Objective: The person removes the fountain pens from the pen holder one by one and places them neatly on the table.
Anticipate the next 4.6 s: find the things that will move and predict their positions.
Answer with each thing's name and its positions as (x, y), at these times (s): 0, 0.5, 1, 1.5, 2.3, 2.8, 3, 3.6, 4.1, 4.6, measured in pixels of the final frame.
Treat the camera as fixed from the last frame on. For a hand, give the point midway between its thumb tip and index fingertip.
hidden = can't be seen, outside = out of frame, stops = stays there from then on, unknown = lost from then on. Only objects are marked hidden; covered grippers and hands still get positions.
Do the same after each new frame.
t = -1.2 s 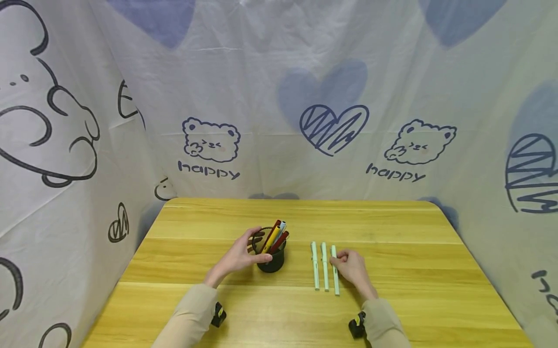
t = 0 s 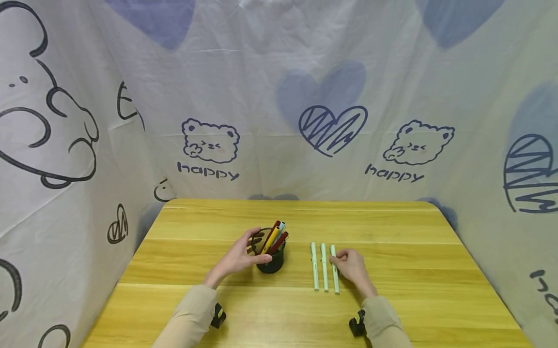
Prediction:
dark red fountain pen: (276, 246) (276, 246) (276, 246) (276, 246) (275, 247) (276, 246) (276, 245) (280, 242) (282, 238) (292, 237)
right hand: (329, 253) (328, 253) (325, 242) (289, 229) (280, 234) (280, 235) (281, 233) (285, 229) (291, 226) (299, 224)

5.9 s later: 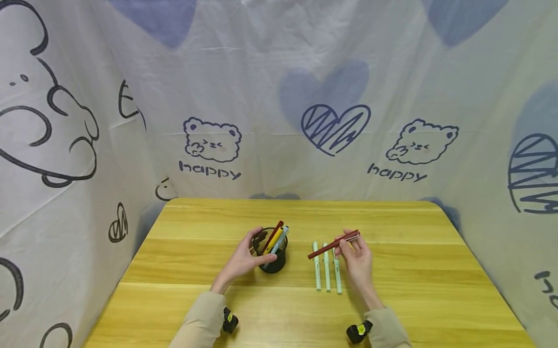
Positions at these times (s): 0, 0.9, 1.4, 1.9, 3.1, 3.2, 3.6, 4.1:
dark red fountain pen: (334, 245) (352, 257) (360, 265) (358, 270) (353, 273) stops
right hand: (337, 232) (350, 244) (351, 247) (348, 251) (344, 257) stops

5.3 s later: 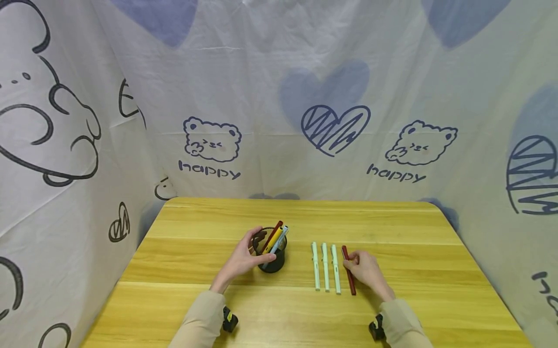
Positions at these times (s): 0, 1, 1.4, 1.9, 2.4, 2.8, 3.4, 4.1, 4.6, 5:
light blue fountain pen: (278, 243) (278, 243) (278, 243) (278, 243) (278, 243) (278, 244) (279, 245) (283, 244) (291, 241) (295, 239)
right hand: (341, 256) (341, 256) (338, 247) (292, 229) (281, 228) (281, 231) (281, 236) (288, 233) (297, 231) (304, 231)

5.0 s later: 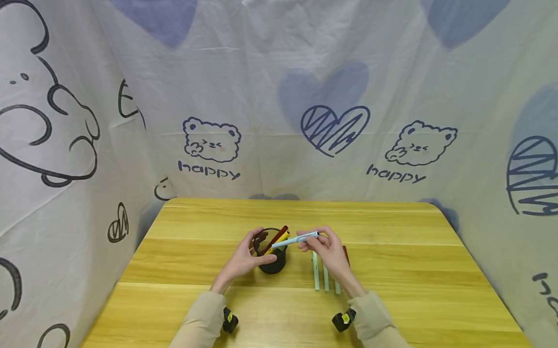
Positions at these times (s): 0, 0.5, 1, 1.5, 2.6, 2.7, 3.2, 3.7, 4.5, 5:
light blue fountain pen: (295, 240) (305, 240) (317, 242) (336, 251) (364, 267) (365, 267) (364, 269) (361, 270) stops
right hand: (304, 232) (313, 233) (322, 236) (339, 240) (357, 244) (357, 246) (356, 250) (352, 252) stops

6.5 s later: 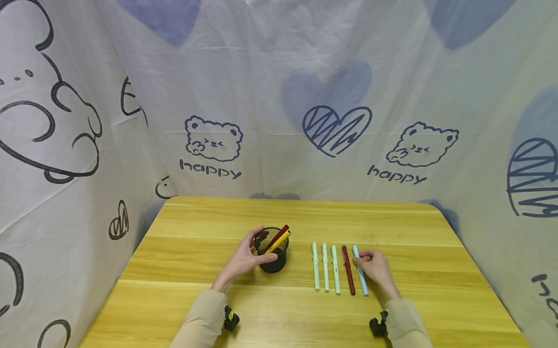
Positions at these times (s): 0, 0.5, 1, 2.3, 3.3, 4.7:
yellow fountain pen: (277, 244) (277, 244) (277, 244) (279, 247) (297, 240) (337, 247)
right hand: (351, 254) (344, 246) (295, 236) (280, 238) (305, 227) (340, 237)

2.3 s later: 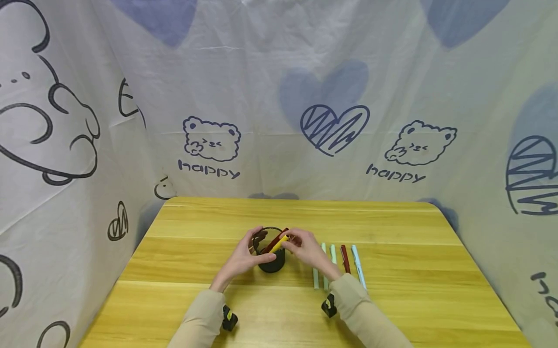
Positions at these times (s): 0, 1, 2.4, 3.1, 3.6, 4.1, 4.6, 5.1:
yellow fountain pen: (277, 246) (295, 239) (336, 246) (355, 254) (366, 258) (372, 260) (373, 265) (373, 269)
right hand: (278, 238) (303, 226) (338, 237) (353, 238) (359, 241) (365, 243) (364, 248) (363, 252)

